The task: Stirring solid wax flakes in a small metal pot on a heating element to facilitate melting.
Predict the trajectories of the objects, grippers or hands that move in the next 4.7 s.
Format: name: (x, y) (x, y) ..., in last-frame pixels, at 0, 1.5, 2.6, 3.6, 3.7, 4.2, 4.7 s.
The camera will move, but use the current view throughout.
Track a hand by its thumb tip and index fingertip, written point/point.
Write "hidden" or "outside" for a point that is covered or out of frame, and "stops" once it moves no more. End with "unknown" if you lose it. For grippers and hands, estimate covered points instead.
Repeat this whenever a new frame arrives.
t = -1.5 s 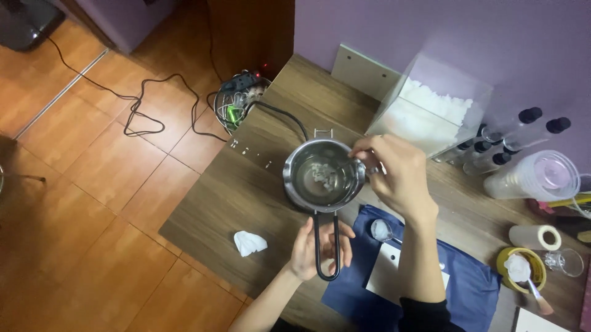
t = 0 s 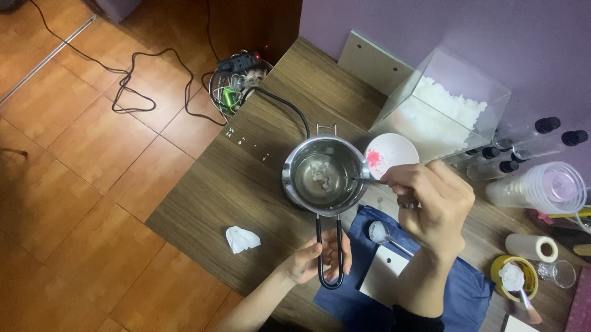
thin metal stirring spoon: (371, 181) (351, 180) (344, 171) (357, 164) stops
right hand: (413, 176)/(391, 185) (358, 176)/(357, 181) (359, 170)/(349, 171) (372, 159)/(361, 163) (370, 158)/(361, 163) (373, 155)/(363, 160) (372, 153)/(362, 158)

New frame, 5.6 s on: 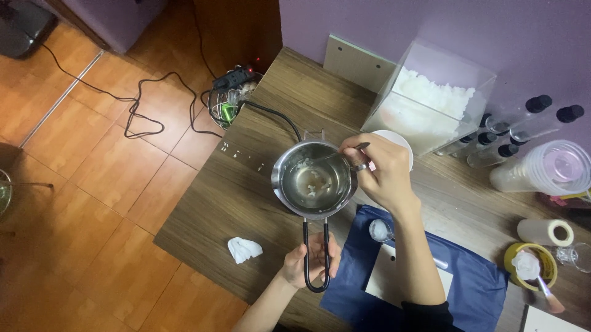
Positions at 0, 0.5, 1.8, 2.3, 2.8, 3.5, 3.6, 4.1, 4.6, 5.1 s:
thin metal stirring spoon: (338, 154) (343, 154) (352, 169) (339, 160) (335, 176) (342, 176) (334, 171) (328, 169) (322, 169) (318, 174)
left hand: (304, 247)/(331, 256) (303, 246)/(330, 256) (298, 228)/(334, 237) (298, 231)/(332, 236) (293, 233)/(330, 234) (290, 232)/(326, 233) stops
right hand: (353, 145)/(344, 155) (355, 143)/(351, 155) (357, 154)/(368, 171) (345, 157)/(341, 158) (337, 172)/(335, 178) (338, 172)/(336, 179) (342, 169)/(335, 170) (338, 165)/(332, 167) (339, 167)/(331, 169) (337, 174)/(328, 177)

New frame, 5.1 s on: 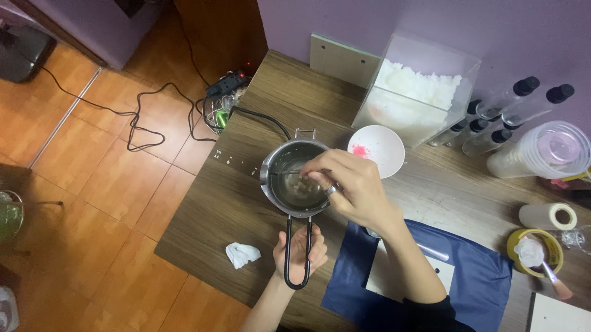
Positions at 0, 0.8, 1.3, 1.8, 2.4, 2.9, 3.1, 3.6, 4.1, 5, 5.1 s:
thin metal stirring spoon: (297, 173) (297, 184) (299, 189) (305, 199) (321, 198) (331, 177) (328, 171) (331, 169) (310, 177) (318, 163) (326, 161)
right hand: (315, 172)/(308, 176) (312, 184)/(306, 189) (311, 191)/(305, 195) (311, 199)/(309, 203) (324, 204)/(326, 207) (335, 172)/(332, 173) (332, 169)/(331, 170) (340, 163)/(338, 166) (319, 174)/(312, 177) (328, 160)/(324, 161) (338, 154)/(334, 156)

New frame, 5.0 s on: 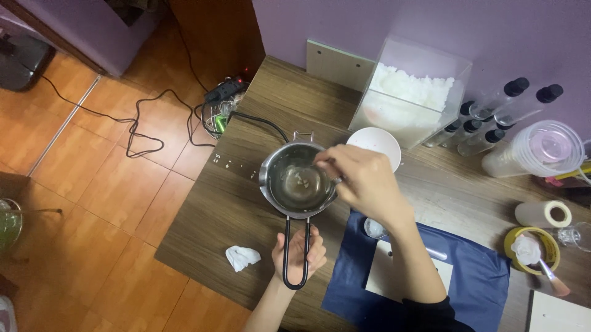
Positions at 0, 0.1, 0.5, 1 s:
thin metal stirring spoon: (315, 165) (322, 163) (319, 175) (333, 166)
right hand: (325, 163)/(321, 164) (334, 156)/(330, 158) (321, 173)/(318, 178) (334, 159)/(336, 166)

